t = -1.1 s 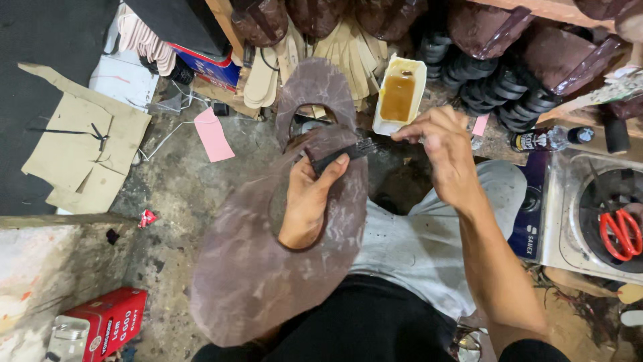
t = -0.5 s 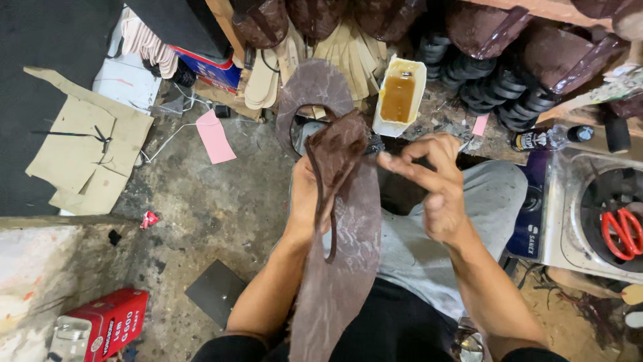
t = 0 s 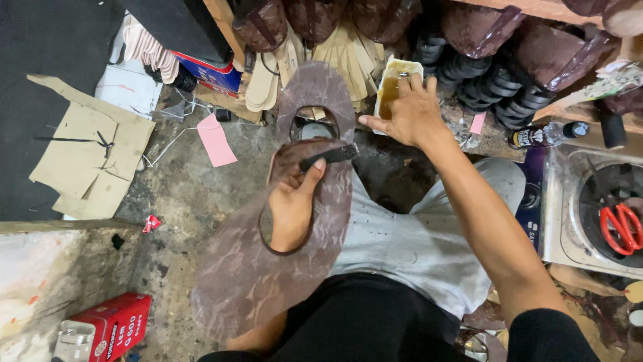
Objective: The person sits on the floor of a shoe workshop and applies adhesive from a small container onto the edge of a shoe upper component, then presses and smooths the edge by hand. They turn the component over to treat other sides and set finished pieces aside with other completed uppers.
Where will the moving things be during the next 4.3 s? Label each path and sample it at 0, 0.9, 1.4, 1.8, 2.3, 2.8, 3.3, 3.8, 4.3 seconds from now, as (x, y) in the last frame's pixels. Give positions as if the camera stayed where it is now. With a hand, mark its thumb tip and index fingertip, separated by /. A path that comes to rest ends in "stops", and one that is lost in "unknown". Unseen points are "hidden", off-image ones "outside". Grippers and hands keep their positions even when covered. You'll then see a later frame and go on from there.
brown leather shoe upper: (276, 246) (363, 205) (323, 203) (333, 164) (371, 189) (369, 187) (355, 172) (339, 215) (345, 217)
left hand: (323, 165)/(314, 163) (369, 175)/(361, 134) (353, 179)/(347, 149) (342, 177)/(328, 136) (371, 188)/(362, 139) (368, 185)/(357, 138) (359, 165)/(345, 132) (355, 155)/(356, 144) (369, 170)/(381, 169)
right hand: (364, 125)/(400, 115) (465, 180)/(403, 158) (408, 115)/(412, 93) (364, 107)/(400, 107) (488, 161)/(406, 151) (484, 187)/(408, 162) (475, 198)/(406, 174) (407, 184)/(452, 116) (462, 182)/(410, 162)

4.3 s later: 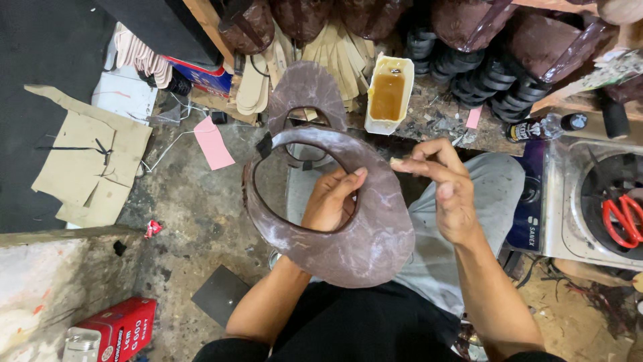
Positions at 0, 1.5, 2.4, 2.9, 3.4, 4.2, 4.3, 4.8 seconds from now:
brown leather shoe upper: (337, 221) (323, 205) (326, 205) (323, 205) (302, 203) (326, 194) (332, 198) (324, 202)
left hand: (360, 172)/(371, 171) (336, 161)/(343, 154) (358, 175)/(364, 166) (353, 176)/(357, 167) (335, 189)/(340, 174) (354, 189)/(358, 186) (362, 189)/(365, 185) (351, 195)/(364, 186)
right hand: (449, 186)/(399, 165) (401, 164)/(403, 131) (450, 160)/(377, 155) (438, 182)/(379, 164) (390, 115)/(398, 85) (461, 134)/(376, 148) (458, 141)/(373, 155) (479, 172)/(389, 162)

